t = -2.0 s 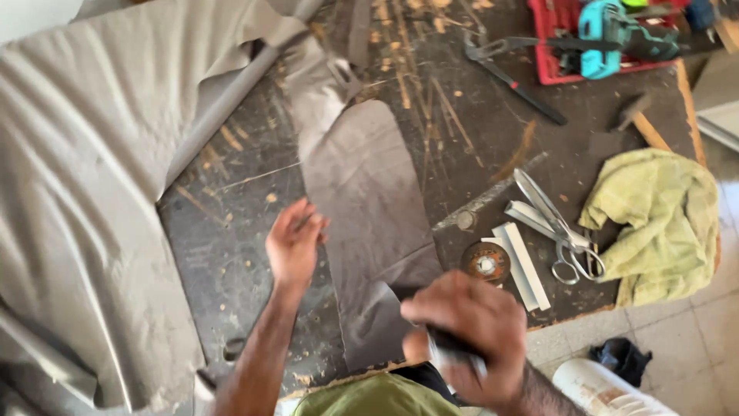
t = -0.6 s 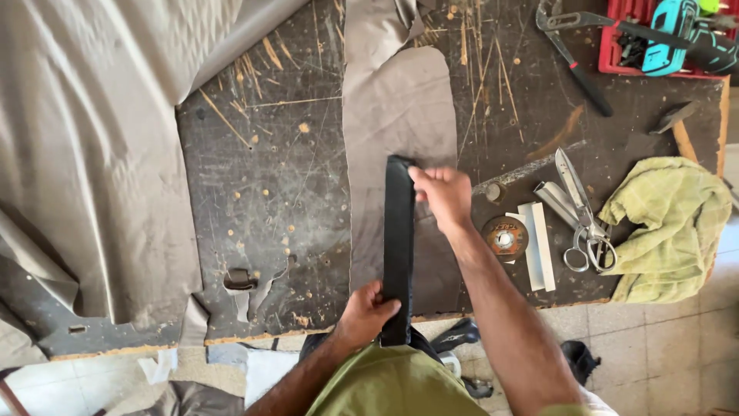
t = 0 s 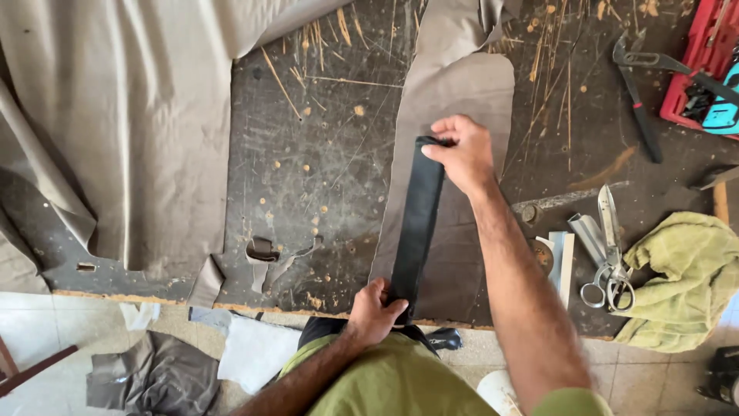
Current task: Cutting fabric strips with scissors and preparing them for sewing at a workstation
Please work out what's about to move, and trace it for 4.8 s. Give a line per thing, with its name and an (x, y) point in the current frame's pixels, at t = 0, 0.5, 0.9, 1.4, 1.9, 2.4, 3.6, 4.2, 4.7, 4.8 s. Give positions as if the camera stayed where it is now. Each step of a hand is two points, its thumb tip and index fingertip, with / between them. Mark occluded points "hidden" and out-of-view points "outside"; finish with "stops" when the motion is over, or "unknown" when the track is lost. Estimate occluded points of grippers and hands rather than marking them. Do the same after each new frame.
black strip with pale backing: (418, 229) (410, 219) (398, 217) (398, 214) (393, 215) stops
large steel scissors: (611, 254) (611, 254) (611, 254) (611, 254) (611, 254) (611, 254) (611, 254) (606, 247) (466, 351) (440, 375)
left hand: (404, 302)/(396, 298) (394, 299)/(388, 299) (385, 303)/(379, 313) (373, 300)/(374, 315) (365, 304)/(362, 322) (364, 303)/(358, 317) (372, 306)/(353, 315) (374, 300)/(406, 227) (372, 300)/(403, 222) (371, 301)/(400, 221)
right hand: (424, 151)/(434, 135) (423, 143)/(419, 132) (410, 139)/(417, 131) (407, 137)/(419, 129) (408, 135)/(419, 129) (407, 136)/(420, 129) (470, 153)/(491, 146) (596, 294)/(605, 284) (464, 385)/(457, 382) outside/(427, 408)

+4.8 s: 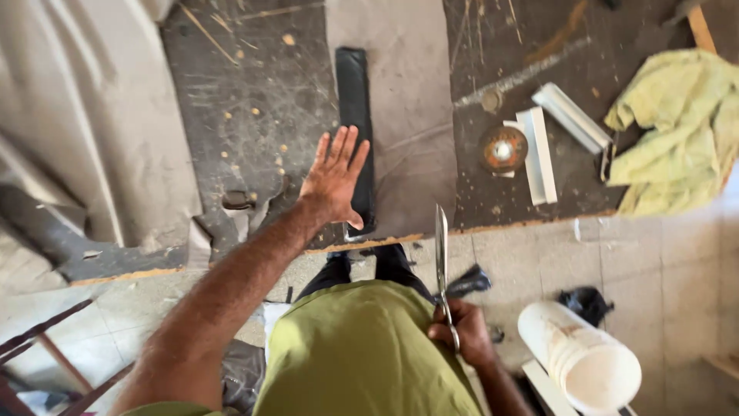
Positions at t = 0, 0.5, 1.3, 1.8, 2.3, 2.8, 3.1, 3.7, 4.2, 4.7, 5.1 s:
large steel scissors: (443, 283) (407, 297) (376, 259) (372, 255) (368, 243) (367, 226) (368, 207) (366, 185) (367, 164) (365, 137) (362, 121)
left hand: (360, 229)/(365, 141) (358, 231)/(359, 139) (358, 232)/(358, 140) (355, 231)/(358, 140) (356, 233)/(356, 139) stops
right hand: (430, 332)/(440, 319) (419, 341)/(400, 343) (358, 292)/(367, 296) (356, 288)/(366, 296) (351, 274)/(364, 285) (350, 255)/(364, 268) (351, 241)/(365, 253) (350, 217)/(367, 230) (356, 193)/(370, 209) (355, 164)/(370, 179) (351, 148)/(369, 162)

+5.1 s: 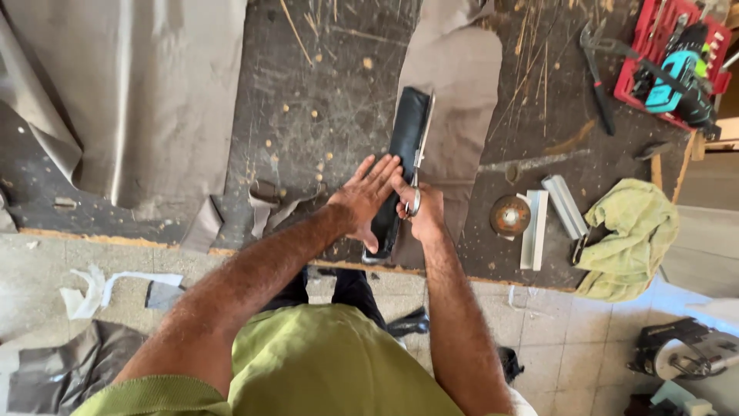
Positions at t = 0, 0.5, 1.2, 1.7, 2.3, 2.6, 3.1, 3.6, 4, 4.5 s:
black strip with pale backing: (401, 170) (396, 173) (394, 178) (413, 171) (411, 116) (407, 117) stops
large steel scissors: (420, 155) (422, 129) (455, 112) (477, 109) (480, 73) (478, 71) (487, 101) (559, 82) stops
long grey-brown fabric piece: (457, 133) (457, 133) (457, 133) (457, 133) (457, 133) (457, 133) (457, 133) (457, 133) (445, 102) (452, 108)
left hand: (372, 253)/(401, 165) (372, 253)/(400, 168) (401, 173)/(407, 139) (412, 134)/(426, 101) (411, 139)/(429, 109) (408, 142)/(428, 112) (410, 140)/(418, 110) (413, 137)/(417, 112) (423, 125)/(419, 96) (406, 145)/(421, 112)
right hand: (392, 173)/(402, 191) (397, 151)/(408, 172) (419, 148)/(423, 168) (465, 154)/(469, 159) (498, 112)/(505, 90) (501, 104)/(511, 93) (512, 146)/(521, 132) (435, 108)/(430, 97) (408, 103)/(408, 99) (431, 68)/(424, 67)

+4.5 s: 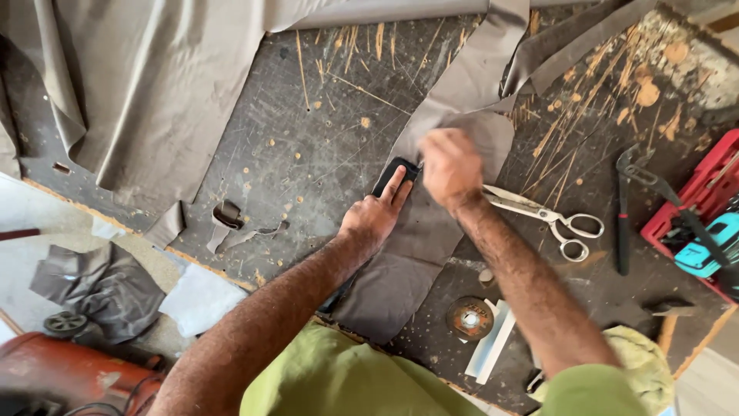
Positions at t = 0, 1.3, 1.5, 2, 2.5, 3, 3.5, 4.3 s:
large steel scissors: (545, 216) (547, 213) (546, 215) (475, 214) (479, 204) (471, 202) (454, 184) (420, 163)
right hand: (427, 145)/(421, 142) (570, 252)/(574, 228) (564, 264)/(560, 250) (496, 255)/(505, 256) (505, 248)/(516, 247) (500, 241)/(511, 241) (475, 233)/(496, 214) (437, 211)/(462, 188)

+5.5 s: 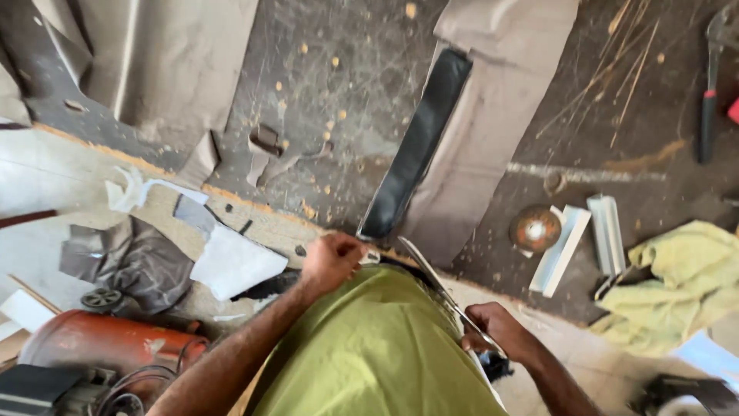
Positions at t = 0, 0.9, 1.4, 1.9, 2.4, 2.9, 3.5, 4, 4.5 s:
black strip with pale backing: (416, 144) (416, 144) (416, 144) (416, 144) (416, 144) (416, 144) (416, 144) (421, 146) (379, 121)
large steel scissors: (454, 306) (445, 282) (443, 267) (410, 253) (393, 247) (378, 253) (546, 284) (596, 261) (596, 261)
left hand: (363, 249)/(365, 252) (375, 252)/(379, 255) (381, 243)/(384, 243) (382, 245)/(384, 246) (383, 243)/(384, 245) (369, 271)/(369, 268) (351, 213)/(349, 205) (442, 131)/(416, 92) (380, 95)/(368, 79)
right hand: (455, 343)/(477, 338) (487, 310)/(496, 310) (472, 304)/(482, 289) (431, 292)/(450, 269) (412, 284)/(436, 261) (401, 298)/(427, 271) (515, 294)/(531, 302) (433, 245)/(440, 231) (320, 215)/(333, 198)

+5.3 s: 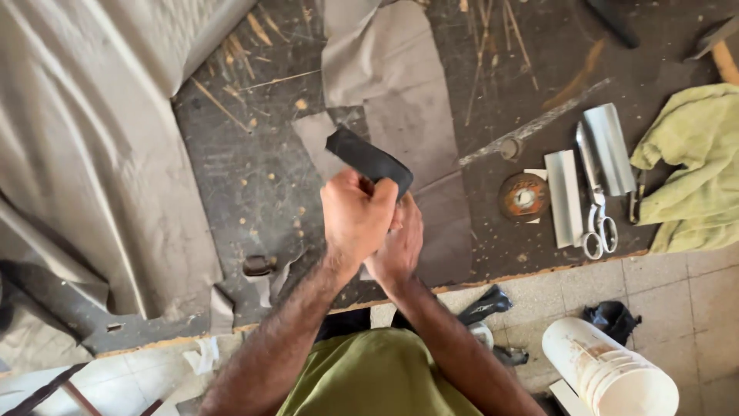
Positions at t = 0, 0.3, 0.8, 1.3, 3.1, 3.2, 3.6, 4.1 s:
black strip with pale backing: (379, 168) (396, 187) (401, 183) (399, 185) (395, 191) stops
long grey-brown fabric piece: (410, 133) (410, 133) (410, 133) (410, 133) hidden (432, 154) stops
left hand: (386, 183)/(391, 205) (408, 129)/(400, 139) (397, 102)/(377, 104) (381, 103)/(364, 113) unknown
right hand: (373, 221)/(395, 198) (405, 238)/(406, 251) (418, 262)/(425, 258) (422, 267)/(429, 265) (424, 266)/(429, 267) (421, 268)/(432, 267) (570, 247)/(573, 241) (596, 243)/(600, 234)

